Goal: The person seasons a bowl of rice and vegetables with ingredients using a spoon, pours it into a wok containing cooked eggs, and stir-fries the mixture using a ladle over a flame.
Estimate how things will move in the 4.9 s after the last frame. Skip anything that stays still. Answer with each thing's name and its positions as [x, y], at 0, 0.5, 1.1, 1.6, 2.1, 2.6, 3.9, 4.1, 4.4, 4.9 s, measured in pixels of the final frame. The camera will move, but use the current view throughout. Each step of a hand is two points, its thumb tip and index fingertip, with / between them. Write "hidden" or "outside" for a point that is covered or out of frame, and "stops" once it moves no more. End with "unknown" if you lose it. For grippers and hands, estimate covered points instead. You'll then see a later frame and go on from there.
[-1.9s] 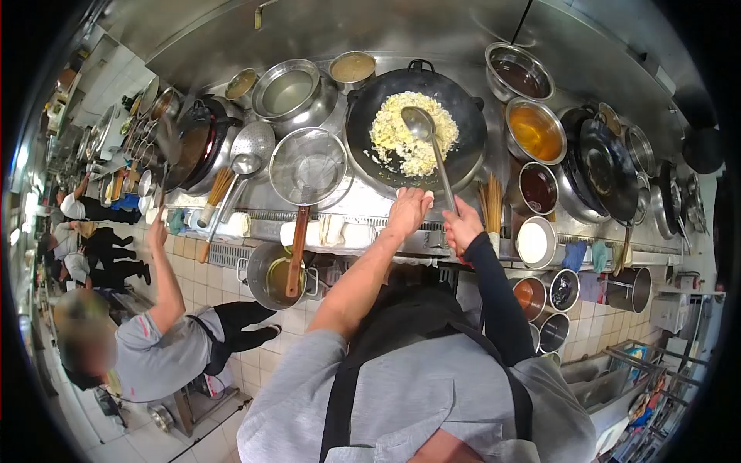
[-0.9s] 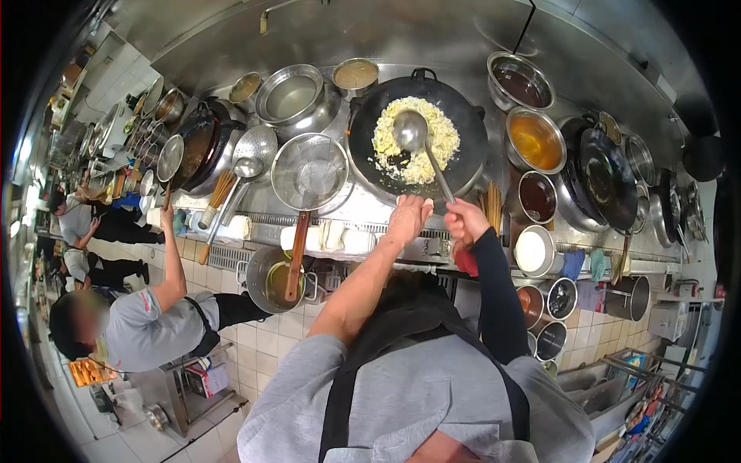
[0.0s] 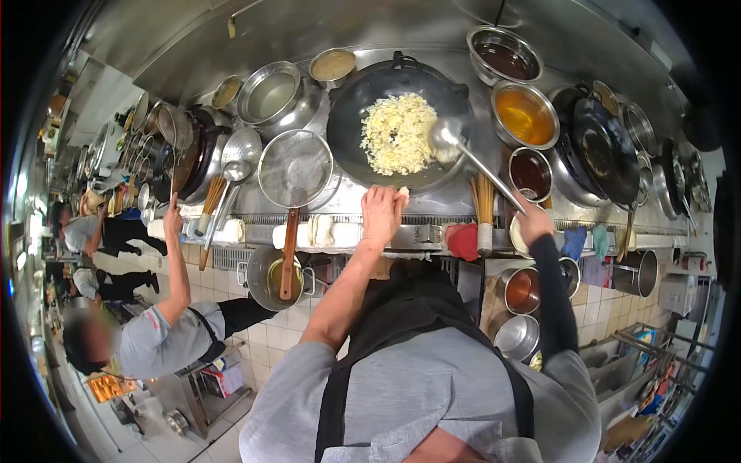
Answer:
black wok: [399, 127] [397, 126] [388, 147] [390, 151] [387, 128] [389, 126] [393, 123] [392, 123] [394, 123] [385, 169]
long steel ladle: [472, 159] [439, 158] [428, 203] [433, 178] [433, 180] [400, 115] [402, 149] [419, 169] [426, 120] [437, 205]
small pale pink cloth: [402, 194] [405, 197] [403, 216] [415, 212] [406, 198] [407, 194] [408, 193] [408, 193] [407, 194] [407, 221]
left hand: [403, 198]/[396, 193] [407, 193]/[400, 198] [408, 215]/[398, 218] [414, 221]/[403, 216] [409, 199]/[401, 200] [411, 195]/[402, 197] [411, 194]/[403, 196] [410, 193]/[402, 195] [411, 194]/[403, 196] [410, 214]/[399, 220]
right hand: [513, 214]/[510, 191] [466, 216]/[469, 195] [489, 261]/[482, 248] [488, 241]/[486, 224] [483, 244]/[484, 224] [414, 167]/[417, 162] [419, 216]/[418, 207] [449, 224]/[445, 221] [443, 176]/[443, 167] [516, 280]/[507, 247]

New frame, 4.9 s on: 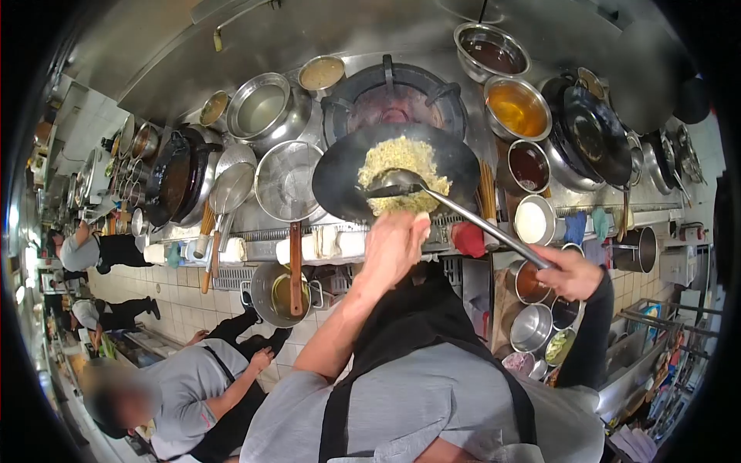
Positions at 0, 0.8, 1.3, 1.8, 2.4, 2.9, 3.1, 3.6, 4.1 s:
black wok: [396, 172] [395, 158] [392, 127] [392, 127] [397, 128] [391, 144] [398, 194] [392, 158] [390, 126]
long steel ladle: [449, 205] [436, 155] [427, 141] [415, 134] [397, 146] [433, 174] [435, 180] [443, 172] [442, 130]
small pale pink cloth: [423, 223] [420, 241] [413, 198] [413, 196] [414, 198] [419, 223] [425, 275] [417, 240] [414, 196]
left hand: [425, 217]/[414, 223] [422, 241]/[414, 242] [416, 197]/[408, 201] [416, 198]/[410, 198] [416, 194]/[407, 202] [422, 228]/[413, 233] [425, 271]/[415, 274] [421, 240]/[410, 239] [418, 195]/[409, 199]
right hand: [533, 269]/[522, 239] [487, 226]/[486, 206] [453, 201]/[455, 177] [444, 193]/[446, 171] [428, 206]/[431, 181] [488, 234]/[486, 217] [492, 251]/[491, 225] [502, 250]/[500, 225] [457, 191]/[465, 178]

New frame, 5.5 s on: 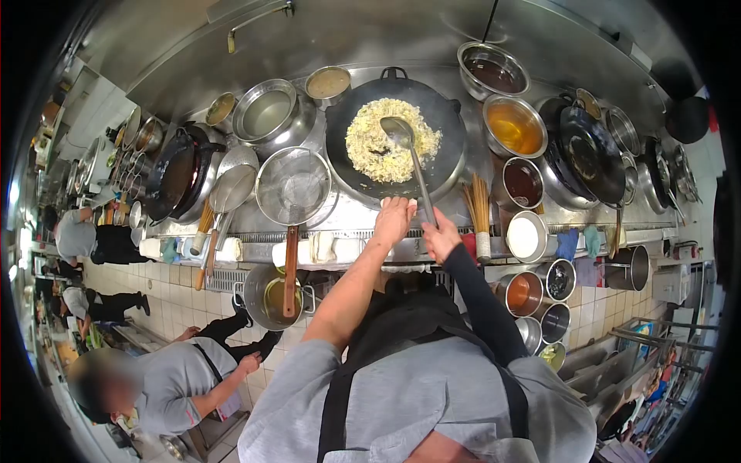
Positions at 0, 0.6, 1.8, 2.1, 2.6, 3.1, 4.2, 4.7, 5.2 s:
black wok: [395, 139] [394, 138] [397, 140] [396, 138] [397, 139] [398, 138] [397, 138] [395, 162] [394, 202]
long steel ladle: [415, 160] [441, 162] [406, 144] [443, 183] [436, 137] [424, 204] [431, 194] [423, 203] [435, 184]
small pale pink cloth: [411, 206] [411, 204] [411, 206] [407, 207] [407, 207] [405, 209] [407, 208] [415, 231] [416, 279]
left hand: [414, 206]/[407, 207] [414, 206]/[406, 207] [415, 207]/[408, 209] [408, 210]/[403, 204] [404, 212]/[401, 204] [401, 214]/[398, 208] [406, 209]/[402, 209] [416, 222]/[407, 228] [412, 279]/[408, 280]
right hand: [427, 224]/[426, 218] [460, 213]/[457, 210] [438, 203]/[438, 183] [495, 246]/[489, 217] [438, 189]/[445, 174] [476, 254]/[473, 232] [461, 237]/[461, 218] [480, 268]/[474, 243] [487, 257]/[485, 232]

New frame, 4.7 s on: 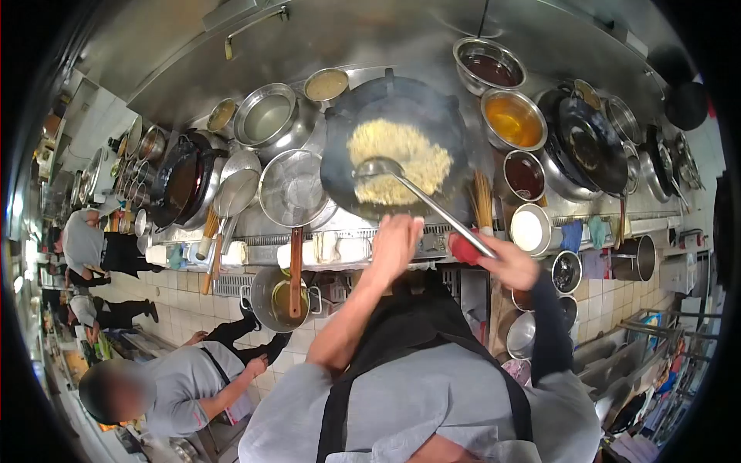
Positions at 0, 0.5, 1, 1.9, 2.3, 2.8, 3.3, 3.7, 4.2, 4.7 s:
black wok: [394, 160] [395, 200] [393, 171] [393, 137] [394, 138] [394, 164] [394, 159] [393, 150] [392, 142] [392, 142]
long steel ladle: [423, 198] [434, 179] [429, 169] [401, 148] [406, 144] [437, 211] [436, 202] [452, 193] [365, 80] [324, 81]
small pale pink cloth: [417, 227] [420, 275] [413, 246] [406, 205] [407, 204] [408, 222] [412, 223] [408, 213] [393, 209] [393, 209]
left hand: [417, 218]/[409, 224] [416, 275]/[412, 276] [413, 244]/[406, 249] [407, 203]/[402, 210] [407, 201]/[403, 209] [412, 219]/[404, 226] [416, 222]/[406, 225] [410, 215]/[402, 220] [382, 248]/[373, 234] [342, 264]/[337, 258]
right hand: [483, 261]/[475, 236] [489, 250]/[487, 225] [464, 260]/[468, 236] [426, 206]/[431, 186] [432, 201]/[437, 182] [505, 259]/[496, 245] [501, 251]/[496, 236] [512, 255]/[511, 228] [395, 135]/[396, 124] [333, 99]/[336, 98]

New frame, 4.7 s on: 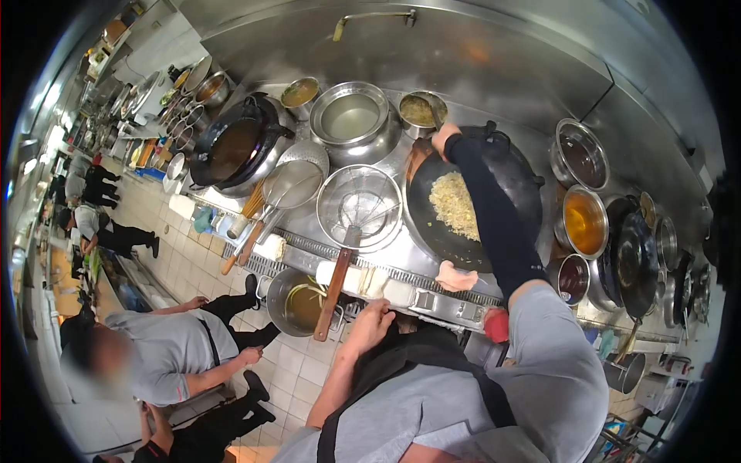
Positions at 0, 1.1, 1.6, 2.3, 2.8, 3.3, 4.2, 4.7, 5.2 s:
long steel ladle: [434, 113] [457, 106] [509, 267] [499, 228] [484, 221] [498, 275] [513, 305] [491, 268] [495, 256]
small pale pink cloth: [456, 277] [456, 277] [470, 277] [470, 276] [468, 276] [465, 299] [468, 280] stops
left hand: [391, 314]/[386, 305] [390, 296]/[388, 285] [477, 280]/[468, 279] [479, 281]/[470, 281] [475, 278]/[463, 280] [467, 306]/[457, 306] [471, 286]/[462, 286] [473, 281]/[467, 278] [473, 280]/[467, 277]
right hand: [436, 137]/[439, 137] [471, 172]/[474, 161] [519, 331]/[529, 308] [503, 287]/[511, 265] [490, 285]/[498, 265] [519, 341]/[523, 323] [535, 369]/[540, 345] [501, 319]/[507, 295] [506, 309]/[511, 285]

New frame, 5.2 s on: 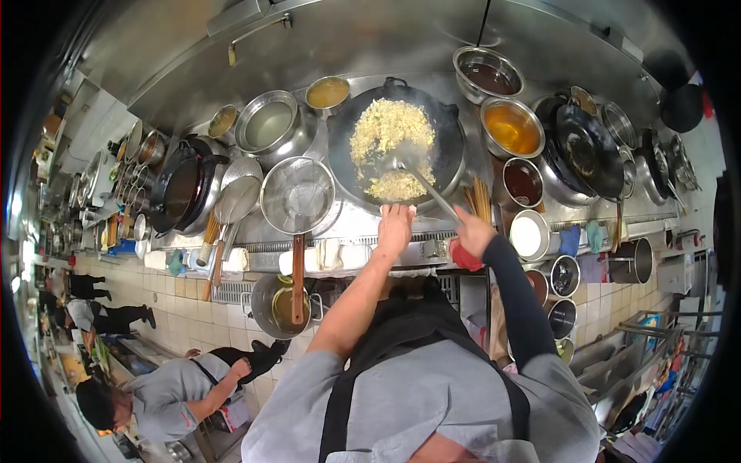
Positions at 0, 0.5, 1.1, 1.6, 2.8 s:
black wok: [396, 146] [397, 185] [399, 165] [396, 150] [395, 163]
long steel ladle: [421, 182] [437, 219] [444, 207] [456, 198] [429, 198]
small pale pink cloth: [410, 212] [417, 240] [419, 233] [411, 214] [413, 232]
left hand: [412, 213]/[407, 213] [417, 233]/[410, 236] [425, 229]/[415, 237] [413, 214]/[405, 219] [416, 234]/[407, 239]
right hand: [455, 226]/[450, 204] [511, 271]/[498, 252] [500, 251]/[493, 237] [502, 250]/[497, 226] [481, 253]/[477, 237]

